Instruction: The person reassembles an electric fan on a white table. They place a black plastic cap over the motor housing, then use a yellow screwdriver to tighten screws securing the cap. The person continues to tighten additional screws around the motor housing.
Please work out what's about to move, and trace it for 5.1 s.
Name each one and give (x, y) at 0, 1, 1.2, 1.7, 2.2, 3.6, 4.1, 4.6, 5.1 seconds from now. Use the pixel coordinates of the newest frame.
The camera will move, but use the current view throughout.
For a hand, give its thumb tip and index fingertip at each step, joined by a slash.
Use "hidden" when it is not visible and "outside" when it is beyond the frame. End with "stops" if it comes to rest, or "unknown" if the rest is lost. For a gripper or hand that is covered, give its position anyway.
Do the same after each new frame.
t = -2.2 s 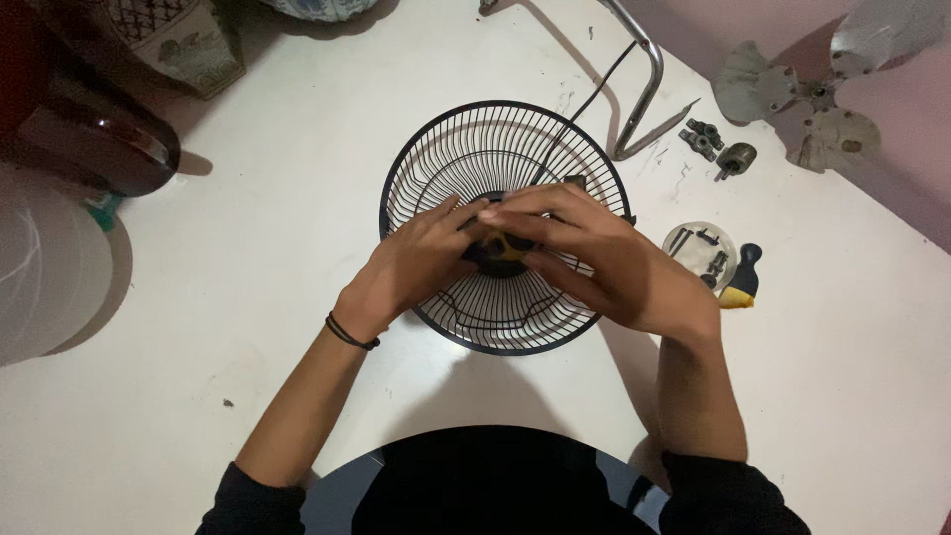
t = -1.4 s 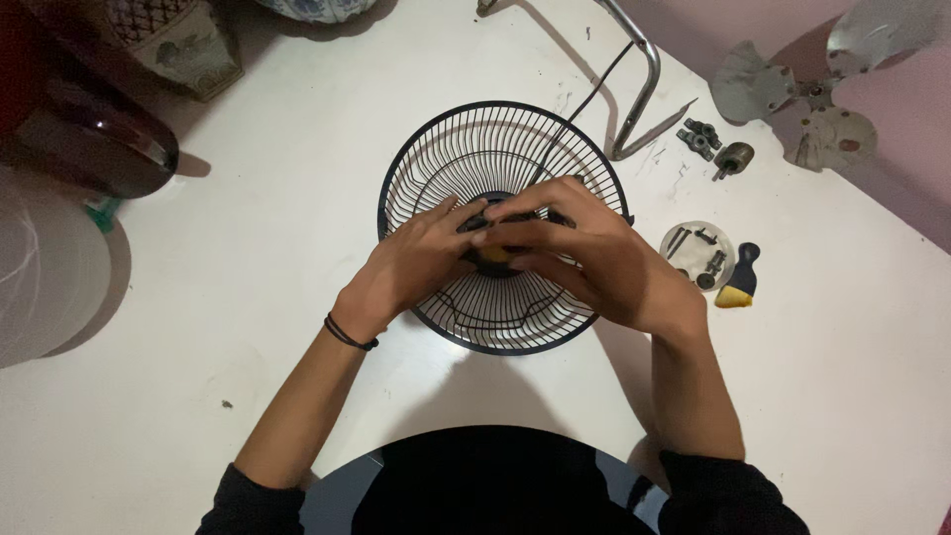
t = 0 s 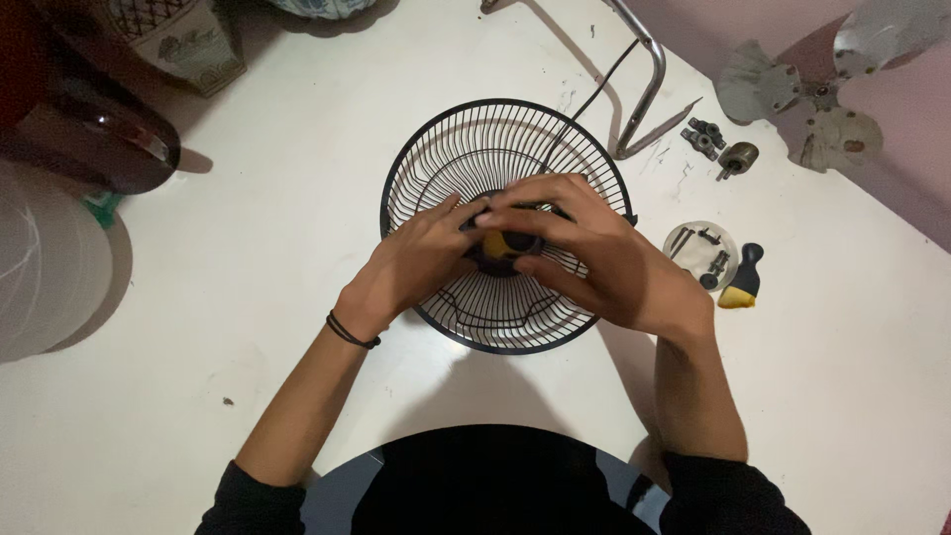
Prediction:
right hand: (519, 275)/(488, 227) (513, 274)/(489, 232) (523, 275)/(489, 222) (521, 267)/(486, 222) (517, 277)/(490, 228) (528, 268)/(496, 224) (514, 261)/(498, 222) (518, 281)/(501, 246) (518, 263)/(483, 211)

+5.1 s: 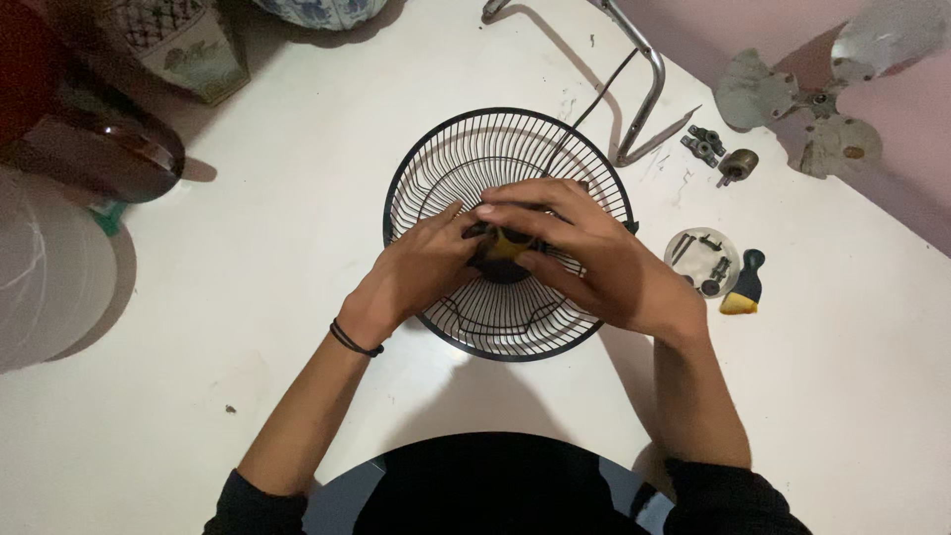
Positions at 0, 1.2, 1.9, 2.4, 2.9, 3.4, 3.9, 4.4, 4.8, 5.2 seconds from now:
right hand: (519, 269)/(485, 218) (523, 269)/(491, 229) (521, 271)/(492, 218) (513, 278)/(498, 240) (520, 277)/(490, 221) (509, 290)/(498, 242) (515, 280)/(485, 241) (506, 286)/(484, 224) (514, 284)/(494, 238) (517, 276)/(483, 223)

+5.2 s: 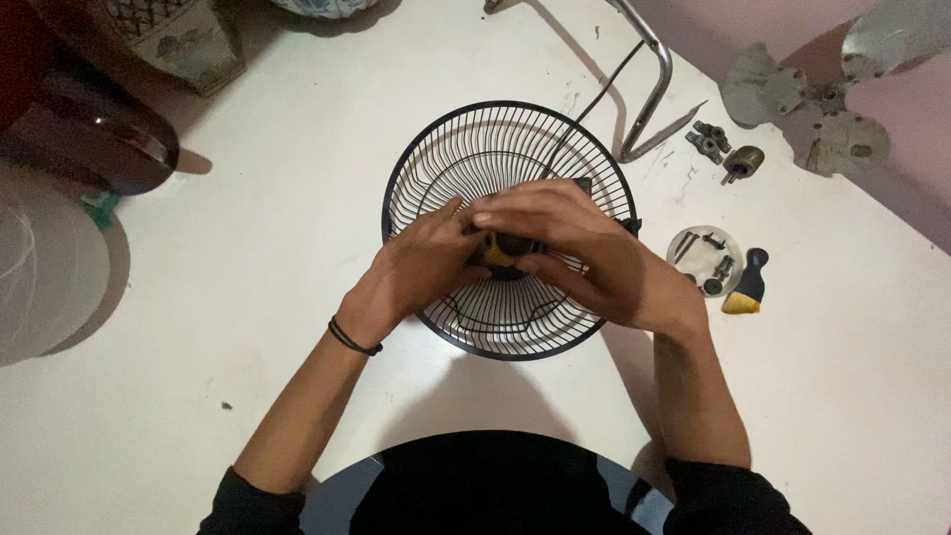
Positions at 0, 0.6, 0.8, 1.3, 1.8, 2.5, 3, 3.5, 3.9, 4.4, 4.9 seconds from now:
right hand: (517, 275)/(483, 221) (510, 293)/(503, 236) (500, 282)/(496, 224) (512, 291)/(493, 239) (506, 291)/(485, 242) (500, 288)/(488, 246) (514, 290)/(494, 251) (518, 287)/(486, 232) (507, 296)/(492, 249) (509, 292)/(479, 242) (508, 290)/(491, 248)

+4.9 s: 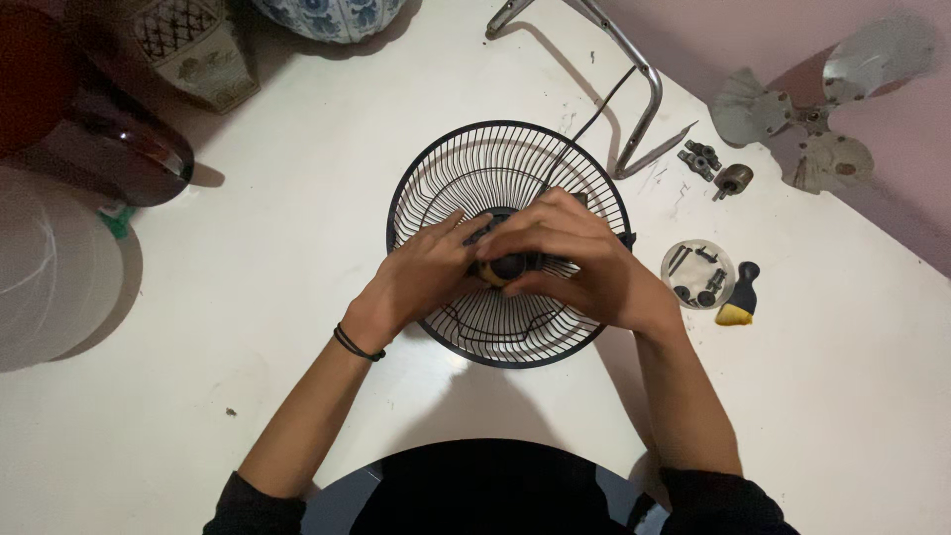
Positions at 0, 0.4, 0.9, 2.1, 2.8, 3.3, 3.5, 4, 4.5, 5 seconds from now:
right hand: (509, 301)/(493, 260) (494, 294)/(488, 249) (514, 292)/(485, 243) (506, 302)/(484, 257) (518, 305)/(500, 258) (512, 311)/(505, 255) (508, 312)/(500, 257) (499, 312)/(504, 253) (488, 302)/(499, 245) (506, 291)/(484, 243)

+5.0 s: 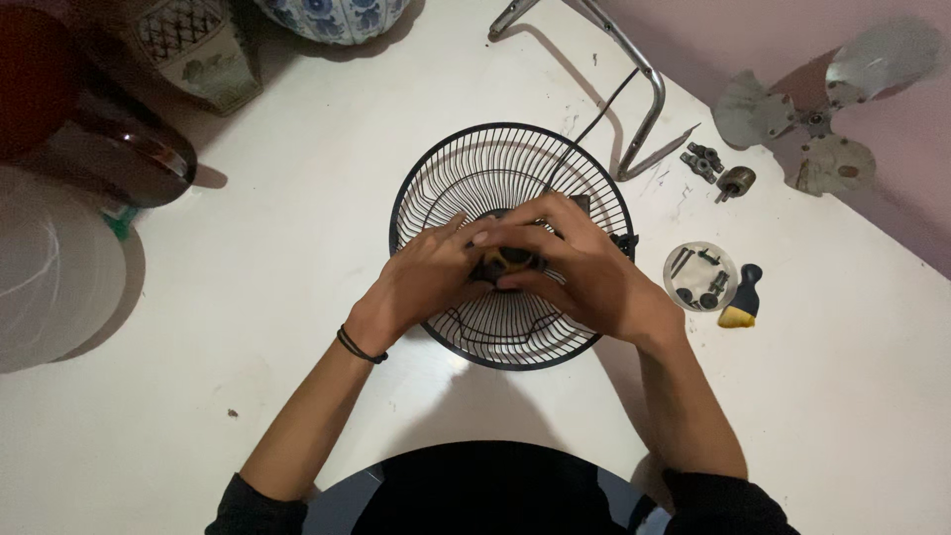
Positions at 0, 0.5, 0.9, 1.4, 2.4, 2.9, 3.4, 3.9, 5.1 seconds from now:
yellow and black screwdriver: (504, 260) (504, 255) (504, 272) (505, 274) (509, 273) (518, 266) (690, 242) (717, 292) (712, 351)
left hand: (488, 289)/(492, 232) (483, 293)/(482, 246) (489, 291)/(492, 242) (487, 295)/(494, 248) (484, 298)/(496, 249) (484, 300)/(493, 254) (494, 303)/(498, 264) (521, 307)/(519, 269) (569, 329)/(573, 300)
right hand: (508, 291)/(486, 243) (513, 285)/(482, 228) (514, 299)/(495, 266) (509, 308)/(497, 262) (503, 312)/(505, 260) (511, 299)/(512, 244) (733, 263)/(720, 193) (676, 297)/(685, 272) (663, 340)/(664, 313)

